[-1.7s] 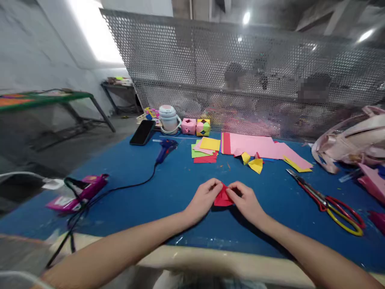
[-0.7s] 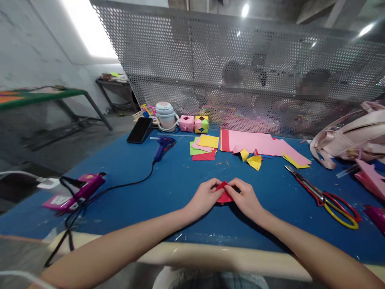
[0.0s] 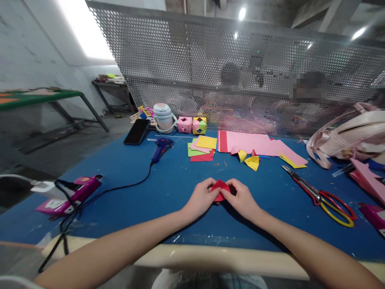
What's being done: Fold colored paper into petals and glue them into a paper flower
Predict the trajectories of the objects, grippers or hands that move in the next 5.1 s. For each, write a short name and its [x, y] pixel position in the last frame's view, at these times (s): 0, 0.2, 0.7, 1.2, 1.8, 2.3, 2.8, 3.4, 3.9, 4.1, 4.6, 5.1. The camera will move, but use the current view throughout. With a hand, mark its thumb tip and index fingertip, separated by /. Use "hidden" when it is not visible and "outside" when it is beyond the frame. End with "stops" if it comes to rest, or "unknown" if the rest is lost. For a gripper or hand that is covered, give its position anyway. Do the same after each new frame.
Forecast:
red folded paper petal: [220, 191] [220, 196] [218, 192] [219, 193] [222, 195] [222, 194] [225, 200] [226, 205] [221, 197] stops
left hand: [221, 188]/[219, 192] [218, 192]/[219, 193] [216, 189]/[218, 189] [217, 191]/[219, 188] [220, 185]/[224, 190] [220, 185]/[223, 192] [224, 192]/[227, 195] [225, 196]/[228, 200] [223, 188]/[225, 191] [222, 186]/[224, 189] [221, 188]/[224, 190] [222, 190]/[226, 190]

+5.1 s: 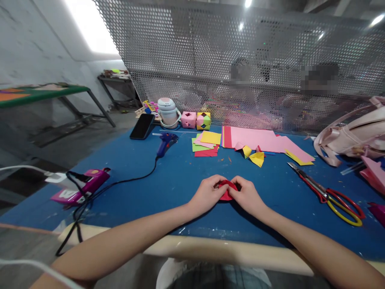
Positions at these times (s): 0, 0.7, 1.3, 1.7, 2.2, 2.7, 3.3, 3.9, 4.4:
yellow folded paper petal: [257, 159] [257, 159] [257, 159] [257, 159] [259, 157] [248, 166] [233, 176] [234, 178] [235, 182]
left hand: [227, 185]/[230, 186] [227, 185]/[228, 185] [222, 185]/[224, 185] [223, 185]/[226, 181] [223, 187]/[226, 187] [225, 186]/[227, 188] [225, 187]/[229, 187] [223, 181]/[221, 184] [227, 183]/[224, 183]
right hand: [230, 187]/[231, 190] [231, 187]/[230, 189] [229, 186]/[227, 187] [230, 185]/[228, 188] [252, 164]/[250, 162] [253, 165]/[253, 167] [237, 175]/[239, 177] [237, 178]/[240, 180] [236, 178]/[235, 180]

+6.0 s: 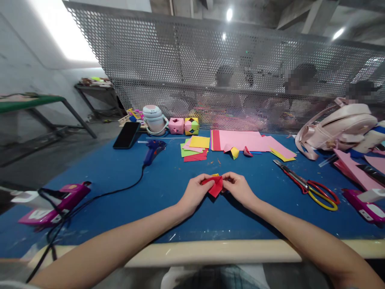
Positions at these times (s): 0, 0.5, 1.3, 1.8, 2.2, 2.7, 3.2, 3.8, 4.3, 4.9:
yellow folded paper petal: [216, 176] [220, 186] [212, 190] [213, 197] [212, 198] [220, 192] [219, 191] [220, 191] [218, 181] [218, 179]
left hand: [214, 182]/[216, 180] [214, 184]/[214, 174] [212, 188]/[215, 186] [218, 185]/[219, 186] [217, 186]/[218, 188] [215, 183]/[218, 185] [215, 184]/[216, 184] [214, 184]/[214, 187] [213, 186]/[217, 185] [217, 185]/[222, 182]
right hand: [221, 182]/[220, 181] [223, 182]/[226, 185] [219, 186]/[216, 186] [220, 184]/[216, 186] [222, 185]/[223, 191] [221, 184]/[219, 187] [220, 185]/[216, 187] [221, 182]/[219, 183] [221, 184]/[220, 188] [223, 183]/[222, 188]

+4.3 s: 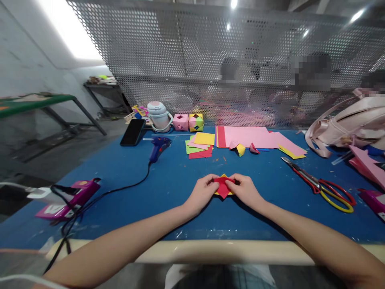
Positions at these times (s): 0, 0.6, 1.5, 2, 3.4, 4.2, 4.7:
yellow folded paper petal: [224, 178] [224, 177] [226, 195] [227, 192] [227, 198] stops
left hand: [219, 184]/[223, 182] [223, 182]/[228, 180] [220, 187]/[222, 185] [220, 184]/[224, 183] [221, 188]/[224, 188] [224, 189]/[227, 190] [224, 189]/[227, 191]

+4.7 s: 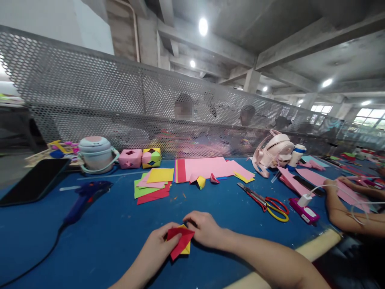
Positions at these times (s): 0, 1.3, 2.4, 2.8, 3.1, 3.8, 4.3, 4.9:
red folded paper petal: [180, 241] [179, 239] [180, 255] [184, 254] [173, 244] [161, 231] [134, 196] [173, 211]
yellow folded paper petal: [186, 247] [185, 247] [185, 264] [189, 265] [179, 256] [169, 238] [147, 198] [179, 214]
blue hot glue gun: [87, 197] [87, 197] [87, 197] [87, 197] [87, 197] [93, 189] [173, 189] [196, 193]
left hand: [181, 234]/[186, 235] [176, 234]/[185, 230] [185, 247]/[189, 249] [180, 249]/[189, 246] [166, 242]/[178, 233] [158, 225]/[165, 221] [137, 193]/[140, 187] [173, 210]/[175, 206]

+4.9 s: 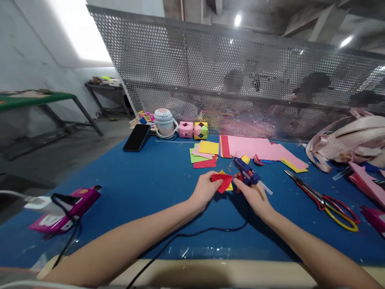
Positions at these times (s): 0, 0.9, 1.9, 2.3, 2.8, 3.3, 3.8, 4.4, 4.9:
blue hot glue gun: [247, 172] [244, 181] [237, 189] stops
right hand: [236, 178]/[236, 177] [238, 188]/[240, 186] [234, 196]/[239, 198] stops

